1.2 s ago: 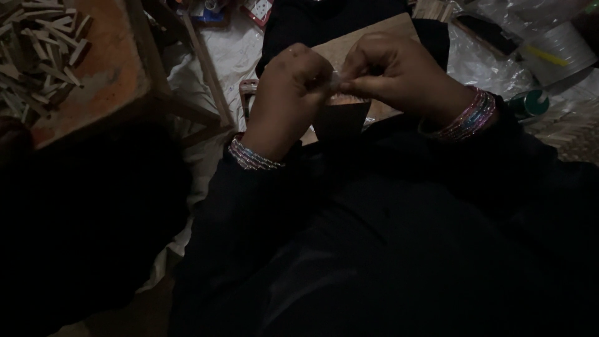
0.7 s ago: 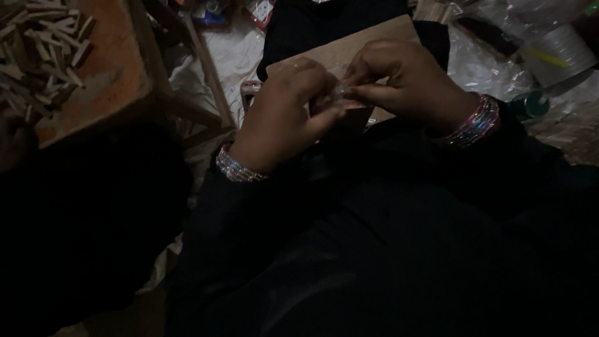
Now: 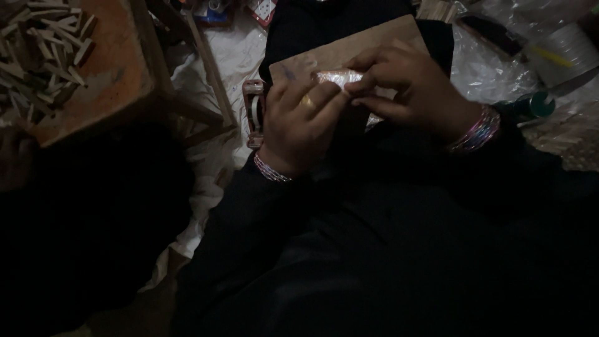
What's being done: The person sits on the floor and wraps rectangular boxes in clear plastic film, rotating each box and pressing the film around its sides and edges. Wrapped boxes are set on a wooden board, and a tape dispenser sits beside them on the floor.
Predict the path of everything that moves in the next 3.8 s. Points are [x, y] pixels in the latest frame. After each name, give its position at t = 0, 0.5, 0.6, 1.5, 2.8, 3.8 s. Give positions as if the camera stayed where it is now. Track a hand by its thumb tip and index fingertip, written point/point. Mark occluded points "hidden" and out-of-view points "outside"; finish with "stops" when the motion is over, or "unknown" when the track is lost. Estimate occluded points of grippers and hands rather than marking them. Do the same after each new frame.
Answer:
orange box wrapped in clear film: [344, 99] [357, 108] [358, 109] [391, 106] [372, 94] [362, 80]
piece of clear tape: hidden hidden hidden [264, 135] hidden [352, 54]
left hand: [344, 102]/[345, 89] [345, 117]/[358, 105] [340, 126]/[354, 112] [265, 126]/[263, 135] [254, 145]/[257, 149] [358, 65]/[340, 78]
right hand: [354, 105]/[351, 90] [364, 113]/[376, 98] [365, 113]/[379, 100] [429, 102]/[421, 82] [382, 90]/[398, 83] [359, 90]/[372, 82]

